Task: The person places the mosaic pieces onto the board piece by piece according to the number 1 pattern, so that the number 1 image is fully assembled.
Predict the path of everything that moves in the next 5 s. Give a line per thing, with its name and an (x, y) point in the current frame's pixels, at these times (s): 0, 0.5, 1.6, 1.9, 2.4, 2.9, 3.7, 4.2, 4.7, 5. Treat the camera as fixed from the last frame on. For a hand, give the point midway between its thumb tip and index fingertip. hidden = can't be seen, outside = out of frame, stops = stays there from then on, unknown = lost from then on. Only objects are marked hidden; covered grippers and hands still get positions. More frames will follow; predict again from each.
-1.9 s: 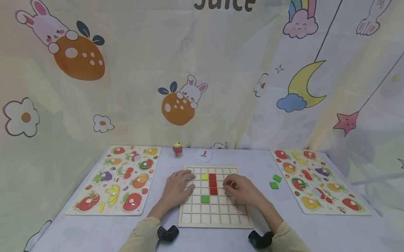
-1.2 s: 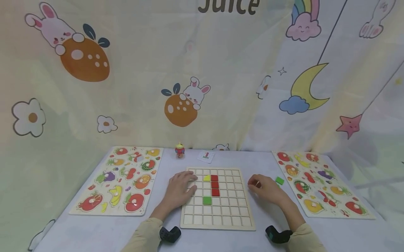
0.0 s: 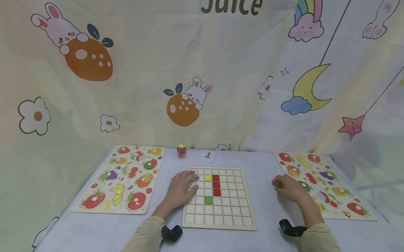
green square mosaic tile: (278, 186) (274, 184) (247, 186) (242, 187) (234, 191) (225, 195) (217, 200) stops
right hand: (277, 189) (274, 184) (249, 183) (243, 185) (235, 188) (226, 194) (219, 199) (218, 200) (234, 189) (245, 184)

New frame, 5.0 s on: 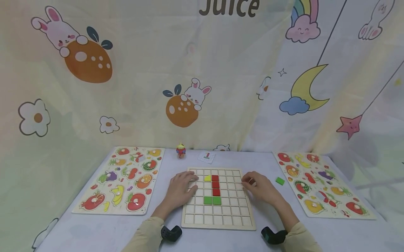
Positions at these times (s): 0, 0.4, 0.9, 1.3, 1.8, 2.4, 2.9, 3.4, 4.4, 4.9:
green square mosaic tile: (280, 181) (280, 181) (280, 181) (281, 180) (276, 181) (270, 182) (269, 182) (261, 183) (249, 185) (242, 187)
right hand: (244, 184) (254, 182) (271, 181) (280, 182) (276, 183) (271, 184) (269, 184) (264, 180) (251, 182) (245, 184)

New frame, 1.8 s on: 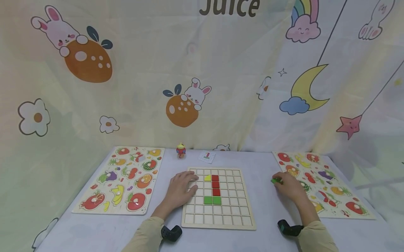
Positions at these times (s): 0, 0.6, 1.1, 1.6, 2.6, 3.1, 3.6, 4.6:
green square mosaic tile: (276, 181) (270, 182) (269, 182) (261, 182) (249, 185) (242, 187) (236, 189) hidden
right hand: (276, 183) (271, 184) (269, 184) (264, 180) (251, 182) (245, 184) (238, 188) unknown

